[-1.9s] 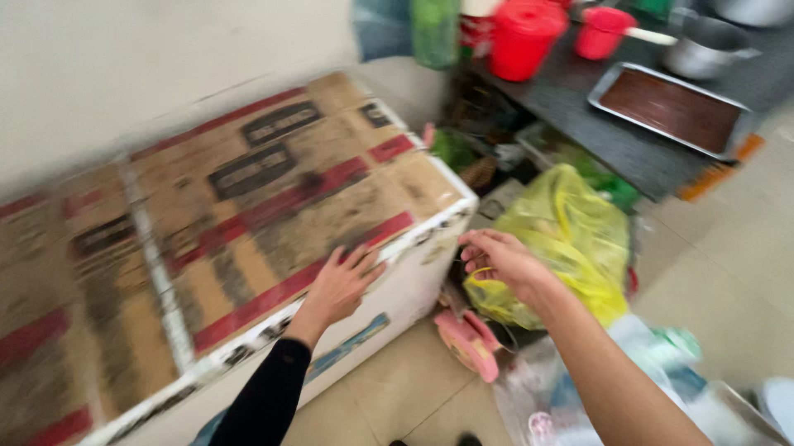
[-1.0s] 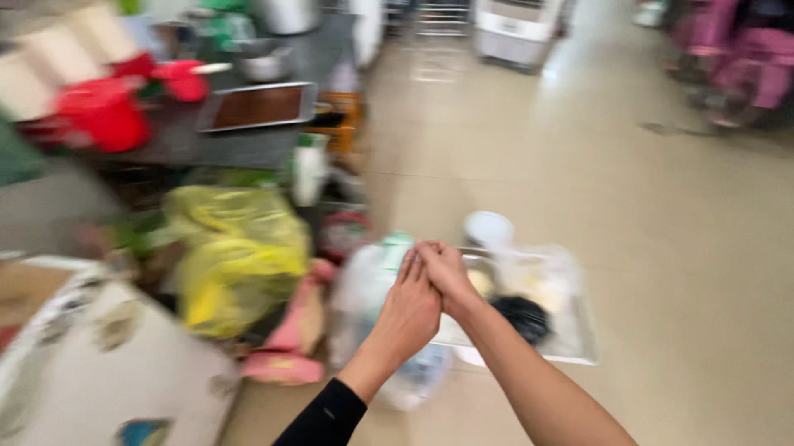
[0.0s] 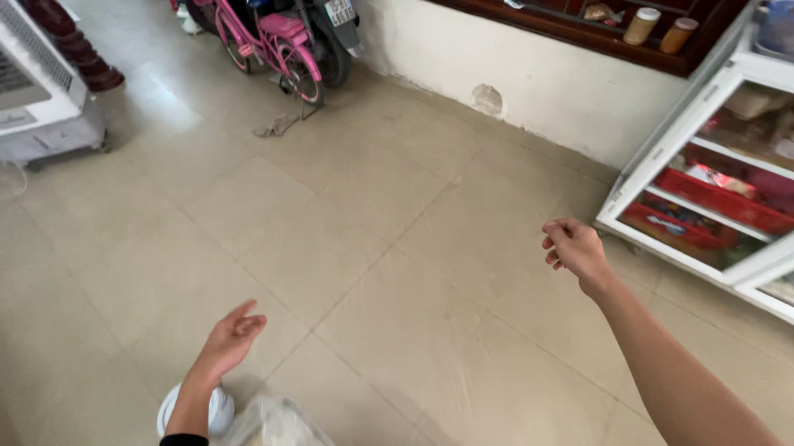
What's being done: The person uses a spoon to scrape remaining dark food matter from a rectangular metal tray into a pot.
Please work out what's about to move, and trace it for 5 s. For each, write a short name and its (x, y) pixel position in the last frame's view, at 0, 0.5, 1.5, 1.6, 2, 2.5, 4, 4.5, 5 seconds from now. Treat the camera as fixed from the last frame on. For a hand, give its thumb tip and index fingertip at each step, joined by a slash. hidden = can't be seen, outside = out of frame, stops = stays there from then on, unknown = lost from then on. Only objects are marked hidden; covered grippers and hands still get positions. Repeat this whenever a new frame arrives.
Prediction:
left hand: (261, 322)/(255, 302) (215, 188)/(189, 185) (125, 16)/(124, 24) (113, 12)/(112, 19) outside/(85, 2) outside outside outside outside
right hand: (551, 227)/(544, 231) (420, 84)/(421, 89) outside outside outside outside outside outside outside

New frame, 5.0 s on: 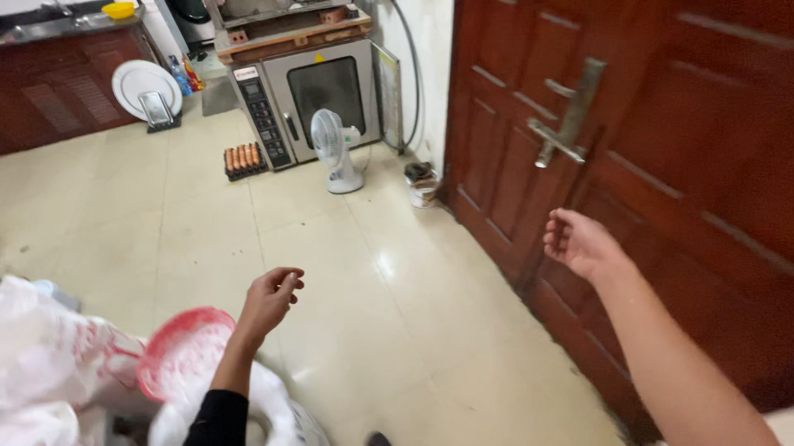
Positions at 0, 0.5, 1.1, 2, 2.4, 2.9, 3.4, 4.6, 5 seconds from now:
left hand: (296, 275)/(303, 274) (244, 143)/(249, 144) (170, 86)/(161, 91) (106, 20)/(105, 25) (72, 23)/(71, 25) (35, 16)/(35, 18) outside outside outside
right hand: (557, 212)/(554, 219) (442, 118)/(440, 122) (300, 42)/(301, 45) (181, 18)/(181, 22) (160, 2)/(160, 4) outside/(125, 2) outside outside outside

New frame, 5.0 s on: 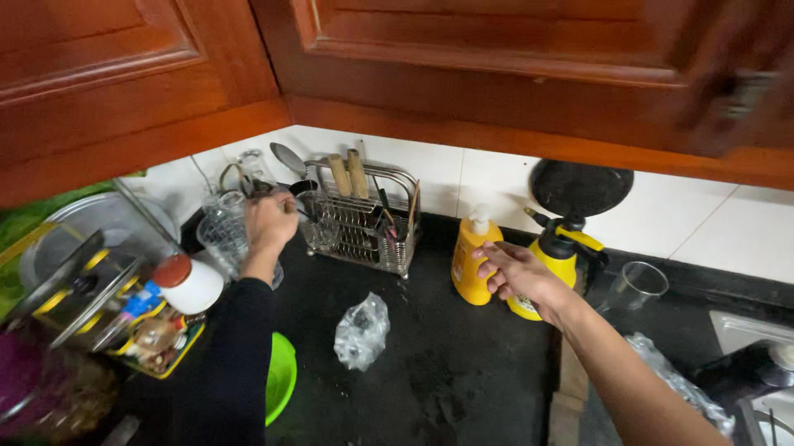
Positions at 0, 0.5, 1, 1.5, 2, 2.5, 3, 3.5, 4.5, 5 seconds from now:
large metal spoon: (289, 161) (292, 168) (289, 166) (273, 167) (290, 179) (556, 304) outside hidden hidden hidden
left hand: (289, 202)/(291, 198) (302, 193)/(303, 189) (290, 182)/(281, 167) (267, 180)/(265, 164) (292, 209)/(286, 185) (498, 313)/(506, 289) outside unknown
right hand: (485, 247)/(475, 259) (487, 249)/(476, 260) (469, 246)/(458, 259) (455, 252)/(448, 264) (453, 262)/(447, 267) (507, 310)/(504, 295) outside unknown

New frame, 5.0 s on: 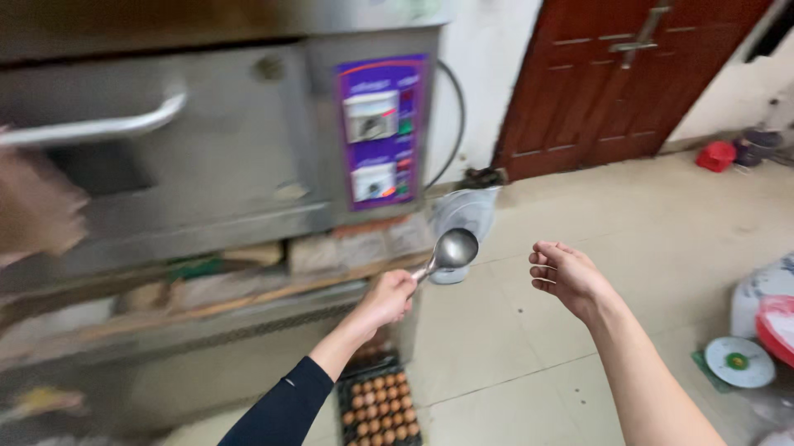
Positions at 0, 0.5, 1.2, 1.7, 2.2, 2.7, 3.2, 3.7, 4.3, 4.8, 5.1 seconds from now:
large metal spoon: (448, 254) (574, 129) (687, 54) outside outside outside outside outside outside outside outside
left hand: (414, 279)/(417, 289) (551, 150)/(555, 154) (665, 66)/(666, 73) (773, 33)/(773, 40) outside outside outside outside outside outside outside
right hand: (540, 243)/(538, 251) (706, 149)/(703, 155) outside outside outside outside outside outside outside outside outside

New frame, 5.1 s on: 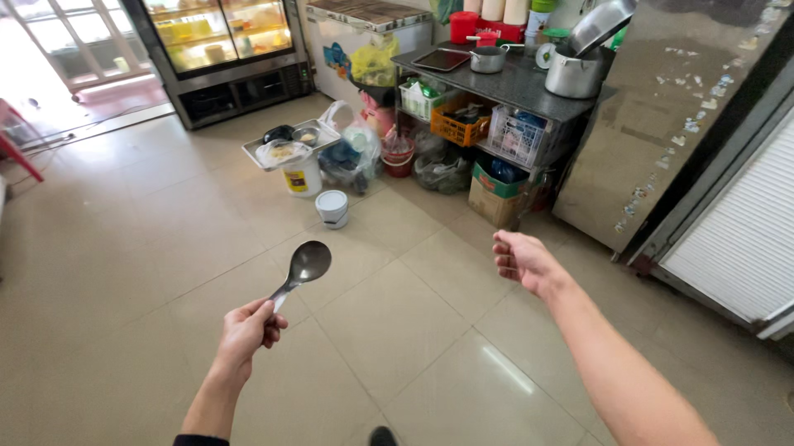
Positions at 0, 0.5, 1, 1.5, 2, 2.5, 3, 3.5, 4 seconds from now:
large metal spoon: (303, 269) (384, 128) (403, 75) (414, 45) (419, 35) (423, 43) (422, 58) (417, 57) (415, 29)
rectangular metal tray of brown jelly: (442, 59) (442, 59) (442, 59) (442, 59) (442, 59) (441, 61) (441, 79) (437, 80) (438, 56)
left hand: (270, 306)/(282, 310) (362, 141)/(368, 144) (387, 85)/(392, 87) (407, 60)/(408, 58) (422, 46)/(421, 54) (424, 50)/(424, 58) (421, 63)/(418, 69) (416, 62)/(412, 69) (415, 37)/(411, 45)
right hand: (500, 234)/(497, 241) (516, 133)/(512, 138) (490, 75)/(487, 80) (491, 61)/(490, 66) (493, 65)/(506, 70) (509, 65)/(520, 59) (462, 72)/(468, 76) (461, 72)/(460, 80) (464, 44)/(457, 53)

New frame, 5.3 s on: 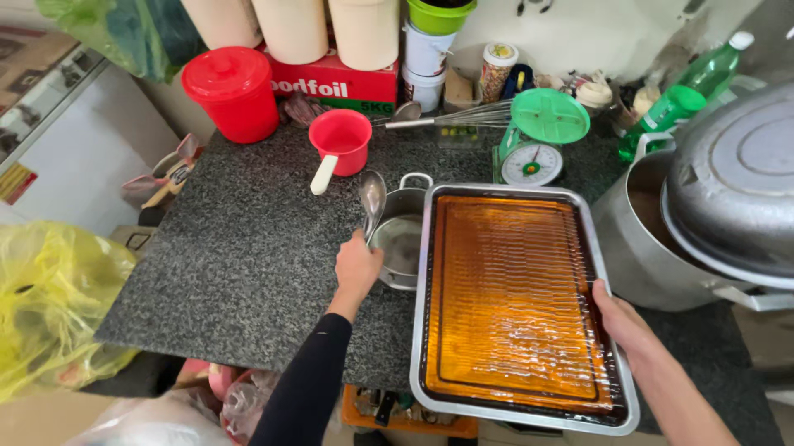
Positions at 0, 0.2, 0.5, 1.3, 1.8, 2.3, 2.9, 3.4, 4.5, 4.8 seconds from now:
large metal spoon: (372, 202) (350, 212) (340, 231) (410, 241) (390, 232) (418, 241) (433, 239) (411, 240) (434, 224) (394, 241)
rectangular metal tray of brown jelly: (517, 304) (504, 300) (482, 302) (497, 301) (497, 306) (493, 304) (487, 299) (487, 297) (488, 290) (487, 287)
small two-handled metal pot: (404, 238) (386, 245) stops
left hand: (374, 247)/(363, 234) (358, 262)/(347, 247) (340, 264)/(330, 268) (389, 268)/(388, 265) (370, 264)/(370, 260) (396, 271)/(397, 267) (414, 266)/(409, 274) (394, 264)/(389, 268) (426, 243)/(420, 246) (381, 263)/(376, 269)
right hand: (596, 282)/(568, 298) (578, 270)/(554, 291) (545, 262)/(526, 284) (557, 260)/(539, 285) (558, 263)/(541, 286) (554, 262)/(537, 285) (547, 256)/(530, 281) (546, 255)/(529, 276) (540, 241)/(527, 262) (539, 236)/(526, 257)

